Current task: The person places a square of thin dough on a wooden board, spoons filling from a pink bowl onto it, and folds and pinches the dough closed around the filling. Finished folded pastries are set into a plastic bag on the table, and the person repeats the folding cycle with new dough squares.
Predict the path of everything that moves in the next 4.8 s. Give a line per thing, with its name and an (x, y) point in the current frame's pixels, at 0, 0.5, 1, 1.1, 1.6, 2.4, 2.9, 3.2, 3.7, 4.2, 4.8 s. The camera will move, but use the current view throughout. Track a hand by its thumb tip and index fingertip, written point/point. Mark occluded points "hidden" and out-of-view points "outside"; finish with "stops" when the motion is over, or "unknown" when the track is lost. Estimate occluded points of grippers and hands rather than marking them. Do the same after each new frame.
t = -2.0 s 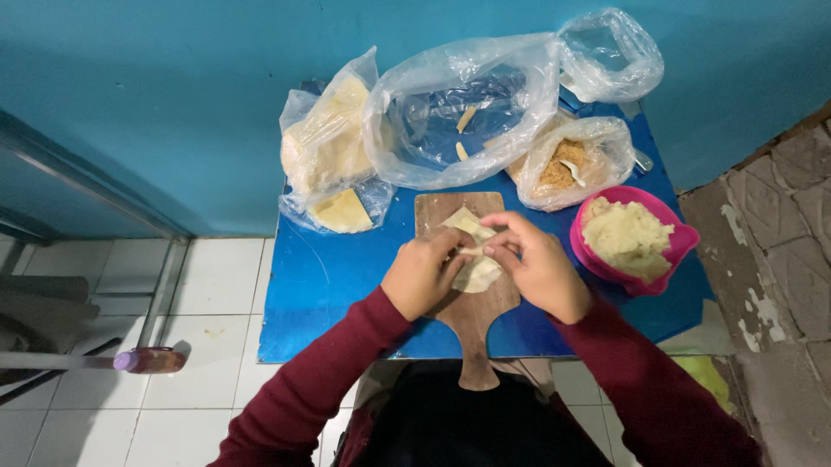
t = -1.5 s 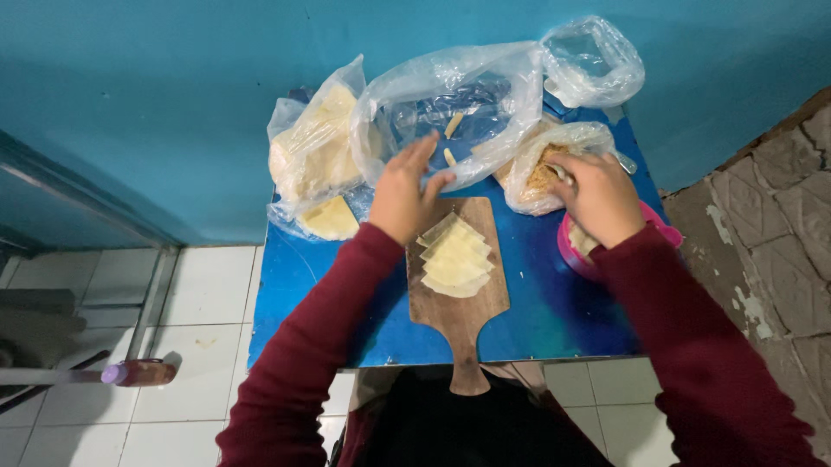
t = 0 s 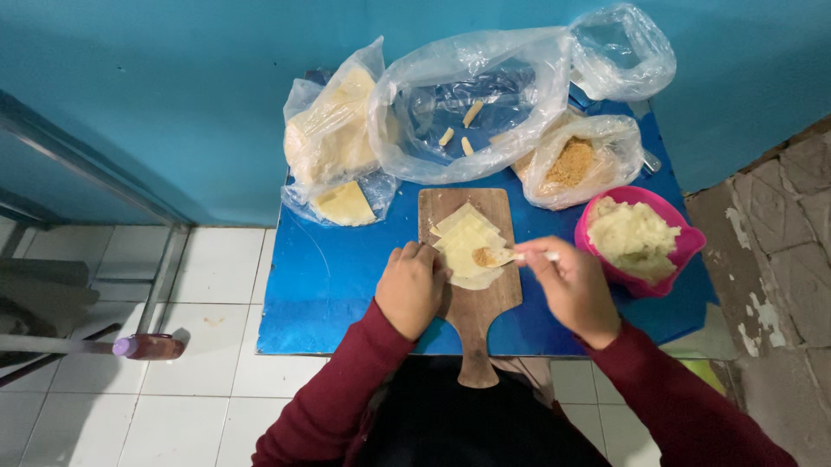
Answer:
white plastic spoon: (504, 257) (546, 213) (589, 172) stops
thin dough wrapper: (475, 267) (475, 268) (479, 271) (478, 271) (481, 269) (474, 266) (476, 264) (470, 263) (472, 264) (468, 259) (468, 249)
left hand: (447, 272)/(435, 266) (454, 267)/(445, 260) (468, 272)/(474, 260) (468, 272)/(474, 258) (466, 278)/(477, 260) (471, 291)/(466, 268) (472, 266)/(466, 260) (466, 266)/(465, 260) (464, 267)/(465, 262) (464, 262)/(464, 259) (464, 254)/(461, 251)
right hand: (530, 252)/(517, 248) (560, 240)/(553, 235) (507, 259)/(514, 255) (493, 270)/(503, 263) (500, 264)/(504, 252) (488, 272)/(486, 265) (484, 269)/(490, 264) (482, 267)/(480, 261) (484, 269)/(487, 262) (481, 260)/(482, 259) (482, 260)/(475, 247)

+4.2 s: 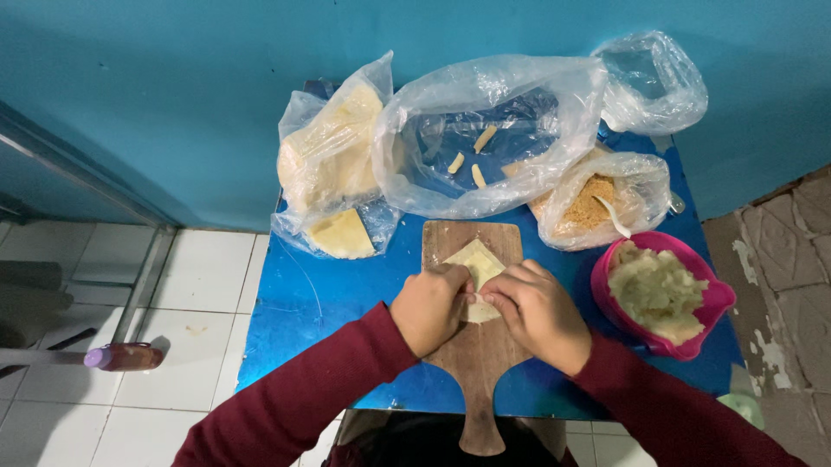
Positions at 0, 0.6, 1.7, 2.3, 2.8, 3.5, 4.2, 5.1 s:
white plastic spoon: (613, 215) (613, 215) (613, 215) (618, 193) (621, 194) (517, 278) (603, 223) (600, 227)
thin dough wrapper: (471, 294) (472, 283) (470, 178) (481, 162) stops
left hand: (466, 296)/(467, 292) (467, 287)/(464, 283) (475, 199)/(473, 161) (591, 289)/(597, 290) (610, 318)/(619, 305) (446, 297)/(435, 286) (459, 293)/(447, 279) (461, 296)/(456, 278)
right hand: (486, 296)/(487, 294) (487, 296)/(480, 282) (619, 239)/(647, 202) (624, 181)/(623, 179) (649, 183)/(634, 182) (550, 270)/(529, 269) (609, 258)/(606, 243) (518, 297)/(523, 290)

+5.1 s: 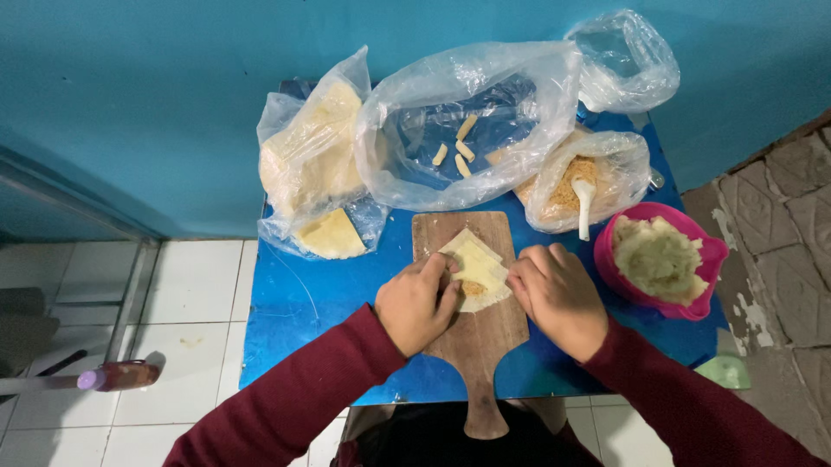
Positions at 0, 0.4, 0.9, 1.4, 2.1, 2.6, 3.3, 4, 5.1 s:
thin dough wrapper: (478, 288) (477, 288) (478, 289) (479, 290) (480, 291) (476, 292) (477, 286) (474, 287) (470, 268)
left hand: (455, 286)/(449, 269) (456, 284)/(451, 267) (466, 289)/(463, 268) (468, 291)/(462, 274) (468, 292)/(460, 281) (466, 295)/(474, 279) (468, 287)/(465, 280) (470, 305)/(468, 281) (455, 280)/(463, 271)
right hand: (511, 282)/(515, 275) (503, 284)/(492, 277) (496, 299)/(511, 282) (499, 299)/(512, 275) (496, 301)/(510, 284) (500, 291)/(498, 275) (490, 292)/(492, 282) (484, 291)/(483, 283) (482, 271)/(480, 270)

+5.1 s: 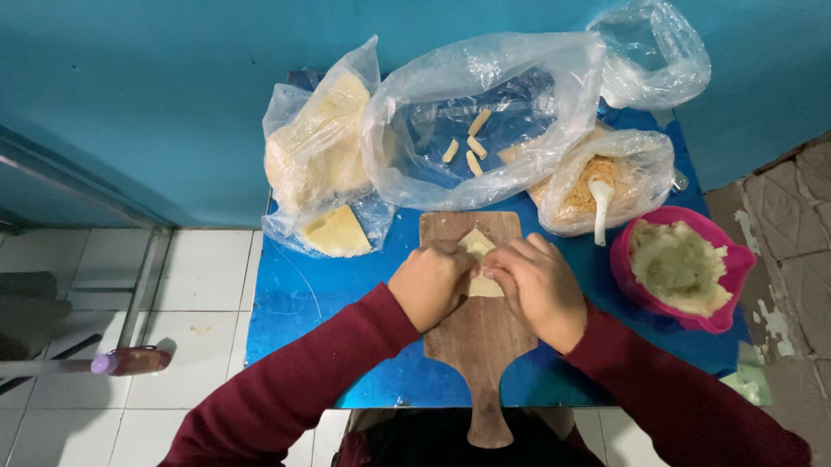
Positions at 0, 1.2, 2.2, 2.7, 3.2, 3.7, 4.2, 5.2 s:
white plastic spoon: (601, 209) (601, 209) (614, 161) (629, 167) (647, 173) (544, 237) (503, 287) (613, 200)
thin dough wrapper: (478, 269) (488, 252) (454, 132) stops
left hand: (463, 280)/(471, 271) (479, 269)/(483, 239) (474, 268)/(455, 252) (468, 268)/(450, 257) (471, 270)/(450, 249) (460, 268)/(448, 254) (459, 273)/(447, 255) (476, 278)/(478, 257)
right hand: (490, 272)/(488, 271) (507, 254)/(502, 229) (616, 161)/(619, 153) (644, 157)/(635, 156) (683, 158)/(672, 160) (586, 227)/(568, 228) (538, 314)/(515, 304) (505, 273)/(515, 267)

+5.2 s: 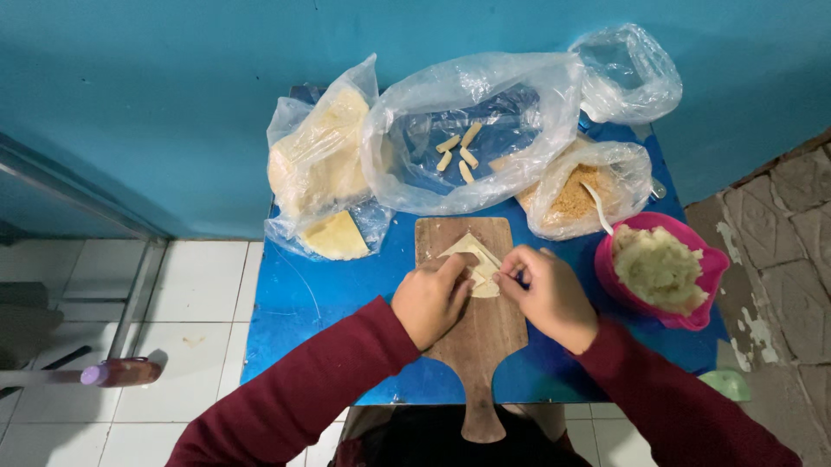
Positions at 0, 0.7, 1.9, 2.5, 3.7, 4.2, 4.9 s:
white plastic spoon: (597, 206) (597, 206) (597, 206) (597, 206) (597, 206) (597, 206) (605, 187)
thin dough wrapper: (482, 278) (474, 278) (471, 267) (471, 261) (482, 245) (472, 198) (457, 130)
left hand: (470, 282)/(472, 263) (472, 300)/(467, 275) (463, 270)/(463, 265) (459, 270)/(459, 259) (463, 263)/(473, 238) (449, 195)/(465, 140) (450, 266)/(445, 244)
right hand: (497, 279)/(507, 273) (487, 285)/(485, 279) (481, 270)/(480, 265) (483, 269)/(478, 262) (501, 247)/(495, 221) (573, 249)/(583, 203) (624, 177)/(609, 178)

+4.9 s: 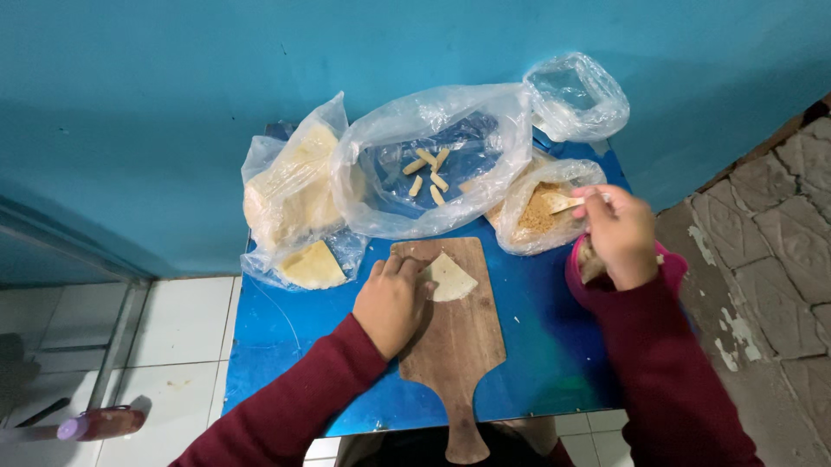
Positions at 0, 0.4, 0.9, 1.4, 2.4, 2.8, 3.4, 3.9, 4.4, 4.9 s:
white plastic spoon: (571, 201) (584, 197) (520, 239) (473, 266) (483, 264) (559, 221) (579, 207) stops
left hand: (431, 287)/(424, 266) (430, 288)/(420, 265) (434, 283)/(417, 271) (429, 284)/(419, 270) (439, 277)/(435, 265) (436, 275)/(433, 263) (440, 278)/(444, 269) (448, 284)/(445, 272) (439, 293)/(446, 278) (443, 270)/(438, 269)
right hand: (589, 190)/(576, 192) (615, 186)/(600, 186) (565, 222)/(546, 228) (502, 261)/(488, 258) (510, 246)/(495, 252) (605, 207)/(588, 209) (482, 278)/(488, 274) (472, 274)/(476, 262) (467, 300)/(458, 280) (461, 275)/(464, 276)

